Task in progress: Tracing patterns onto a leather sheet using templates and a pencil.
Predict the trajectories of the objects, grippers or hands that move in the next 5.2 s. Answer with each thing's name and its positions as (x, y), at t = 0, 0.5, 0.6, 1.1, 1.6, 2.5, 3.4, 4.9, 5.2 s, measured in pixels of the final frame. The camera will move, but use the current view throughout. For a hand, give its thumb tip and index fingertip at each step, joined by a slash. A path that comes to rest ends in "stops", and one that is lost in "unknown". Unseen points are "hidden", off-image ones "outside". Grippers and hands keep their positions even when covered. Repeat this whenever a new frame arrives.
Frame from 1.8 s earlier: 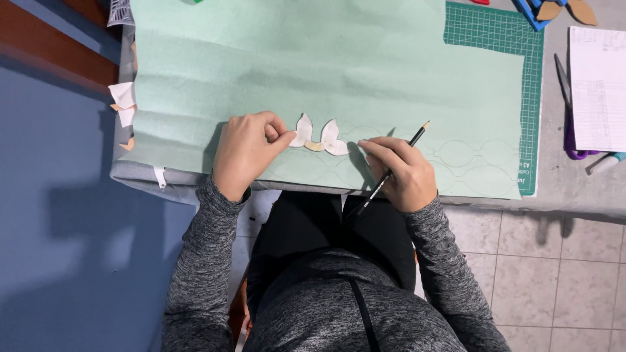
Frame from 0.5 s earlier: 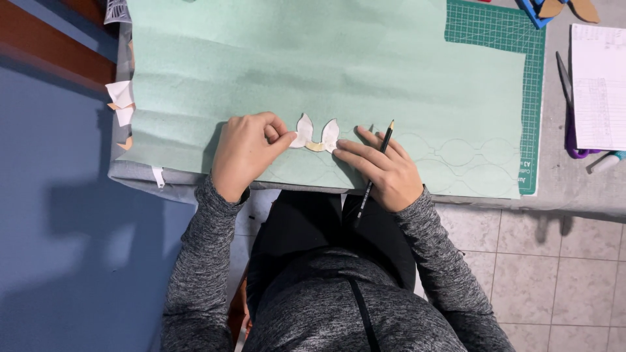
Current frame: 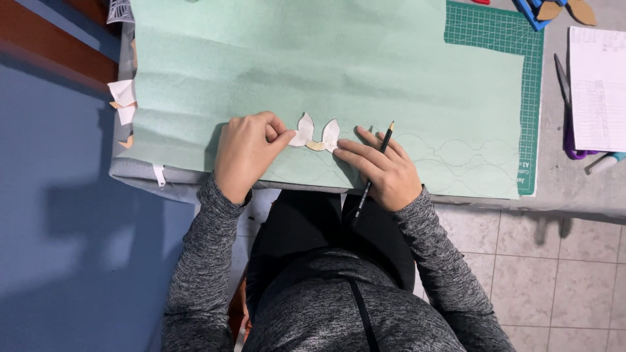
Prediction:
black pencil: (375, 171) (375, 171) (375, 171) (386, 172) (390, 157) (397, 131) (397, 139) (416, 138) (418, 120)
left hand: (286, 135)/(280, 139) (297, 137)/(296, 128) (311, 144)/(315, 134) (339, 172)/(339, 143) (335, 175)/(339, 144) (332, 177)/(344, 153) stops
right hand: (353, 166)/(334, 149) (353, 163)/(335, 149) (354, 163)/(336, 149) (367, 164)/(349, 152) (386, 158)/(379, 128) (361, 129)/(376, 132) (359, 132)/(374, 136) (377, 129)/(390, 134) (371, 110)/(383, 100)

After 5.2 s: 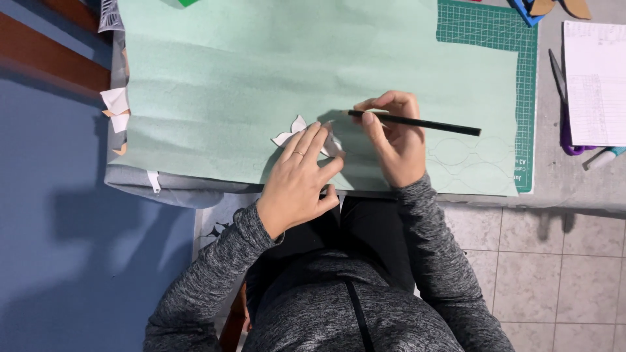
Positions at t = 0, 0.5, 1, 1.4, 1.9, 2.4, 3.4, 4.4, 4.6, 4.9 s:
black pencil: (413, 122) (391, 93) (381, 105) (381, 107) (386, 104) (385, 102) (399, 99) (370, 111) stops
right hand: (365, 113)/(378, 103) (353, 110)/(364, 106) (347, 119)/(358, 117) (346, 119)/(358, 117) (351, 114)/(362, 112) (348, 110)/(360, 109) (355, 107)/(370, 104) (330, 129)/(344, 120) stops

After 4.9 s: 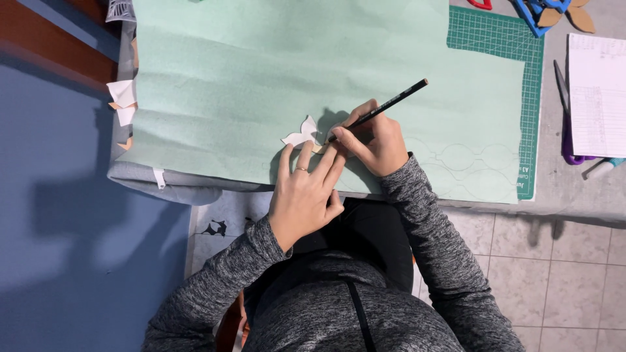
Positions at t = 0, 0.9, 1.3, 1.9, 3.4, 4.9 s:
black pencil: (377, 111) (389, 107) (395, 106) (409, 107) (370, 119) (384, 96)
right hand: (337, 131)/(350, 121) (347, 116)/(364, 113) (354, 112)/(371, 110) (359, 112)/(376, 110) (330, 132)/(344, 125) (339, 108)/(354, 103)

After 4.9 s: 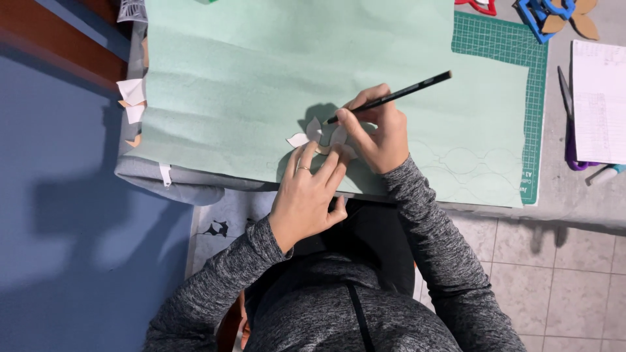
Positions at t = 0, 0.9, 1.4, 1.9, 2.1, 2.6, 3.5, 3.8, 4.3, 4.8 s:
black pencil: (387, 99) (385, 100) (411, 116) (368, 160) (373, 163) (394, 61) (364, 92) (367, 86) stops
left hand: (340, 196)/(347, 156) (339, 175)/(332, 147) (334, 175)/(332, 146) (343, 174)/(332, 146) (345, 181)/(332, 148) (339, 181)/(332, 147) stops
right hand: (342, 110)/(357, 105) (344, 112)/(357, 108) (368, 106)/(371, 100) (348, 143)/(347, 138) (351, 145)/(352, 136) (351, 103)/(361, 84) (330, 119)/(341, 110) (331, 111)/(343, 102) (333, 102)/(347, 95) (329, 100)/(343, 93)

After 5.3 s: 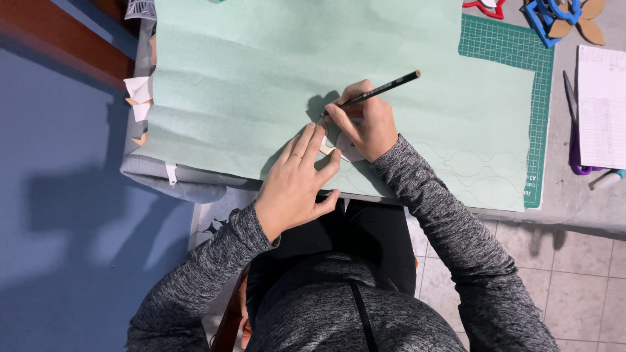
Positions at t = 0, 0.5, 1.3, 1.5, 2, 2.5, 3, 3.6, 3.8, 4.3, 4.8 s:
black pencil: (371, 94) (377, 88) (360, 90) (360, 92) (365, 89) (369, 87) (373, 86) (363, 95) (360, 98) (356, 108) (348, 114)
right hand: (332, 106)/(346, 100) (335, 101)/(345, 91) (325, 115)/(336, 105) (325, 115)/(336, 104) (329, 108)/(340, 100) (333, 105)/(345, 97) (337, 101)/(349, 94) (328, 114)/(340, 108) (325, 119)/(337, 112) (320, 122)/(331, 114) (314, 125)/(325, 118)

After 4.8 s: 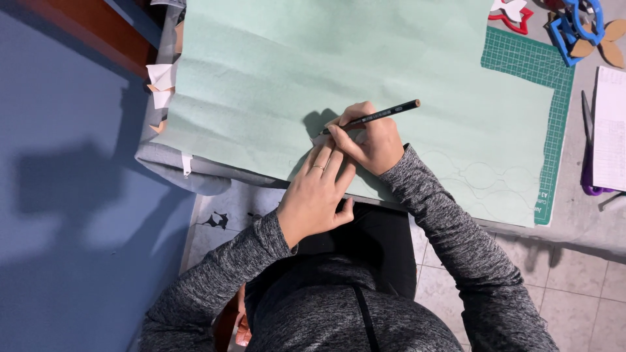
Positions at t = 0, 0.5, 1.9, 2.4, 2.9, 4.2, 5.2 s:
black pencil: (370, 118) (364, 122) (393, 127) (393, 128) (405, 121) (372, 109) (367, 111)
right hand: (335, 126)/(346, 120) (328, 132)/(340, 125) (354, 140)/(368, 132) (358, 143)/(369, 134) (370, 142)/(381, 132) (336, 138)/(345, 123) (335, 138)/(346, 121)

